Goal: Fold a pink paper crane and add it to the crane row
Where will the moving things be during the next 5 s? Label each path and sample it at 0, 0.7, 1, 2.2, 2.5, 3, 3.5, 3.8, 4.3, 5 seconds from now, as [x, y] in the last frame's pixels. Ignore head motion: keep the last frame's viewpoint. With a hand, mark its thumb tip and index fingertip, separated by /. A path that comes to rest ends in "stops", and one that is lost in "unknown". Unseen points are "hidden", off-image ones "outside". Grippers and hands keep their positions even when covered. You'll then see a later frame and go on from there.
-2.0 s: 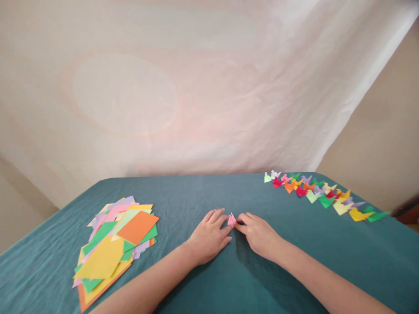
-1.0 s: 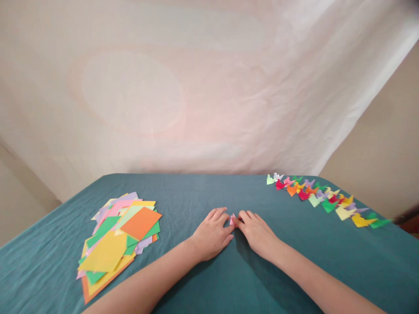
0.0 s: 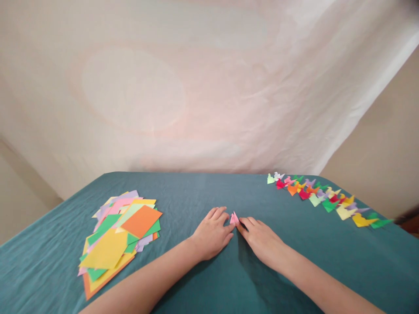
left hand: [234, 236]/[236, 227] [233, 235]/[234, 228] [232, 234]/[235, 228] [226, 221]/[229, 220] [226, 218]/[228, 213] [229, 214]/[233, 211] [233, 224]/[235, 220] [232, 221]/[234, 221] [234, 220]/[234, 222] [236, 221]/[236, 221]
right hand: [248, 232]/[236, 226] [249, 233]/[235, 225] [249, 234]/[235, 225] [242, 217]/[238, 218] [239, 220]/[238, 221] [239, 220]/[239, 223] [237, 222]/[236, 223] [235, 222]/[235, 222] [235, 220]/[236, 224] [238, 218]/[235, 220]

